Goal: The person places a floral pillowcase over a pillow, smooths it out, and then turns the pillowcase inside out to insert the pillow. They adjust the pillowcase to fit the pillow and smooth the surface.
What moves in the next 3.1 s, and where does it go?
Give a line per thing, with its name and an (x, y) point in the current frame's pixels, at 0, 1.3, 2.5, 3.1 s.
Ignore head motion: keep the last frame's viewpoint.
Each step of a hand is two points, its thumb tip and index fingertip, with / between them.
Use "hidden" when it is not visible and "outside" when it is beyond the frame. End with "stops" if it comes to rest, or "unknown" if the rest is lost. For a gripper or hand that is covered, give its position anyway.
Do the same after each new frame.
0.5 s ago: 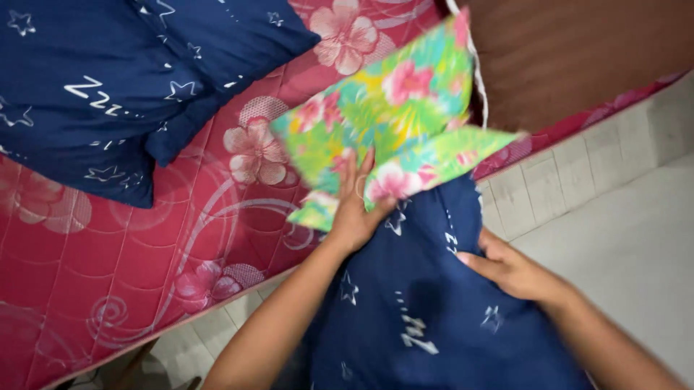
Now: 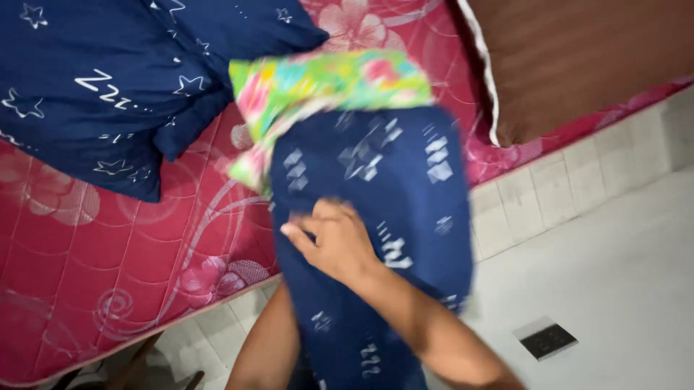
green floral pillowcase: (325, 85) (311, 150) (319, 174) (316, 179)
navy star-patterned pillow: (385, 222) (360, 273) (338, 286) (329, 296)
left hand: (292, 213)/(278, 200) (303, 233)/(304, 224) (399, 254)/(397, 234) (385, 284)/(384, 251)
right hand: (295, 232)/(310, 185) (313, 194)/(332, 163) (348, 209)/(350, 188) (383, 153)/(394, 120)

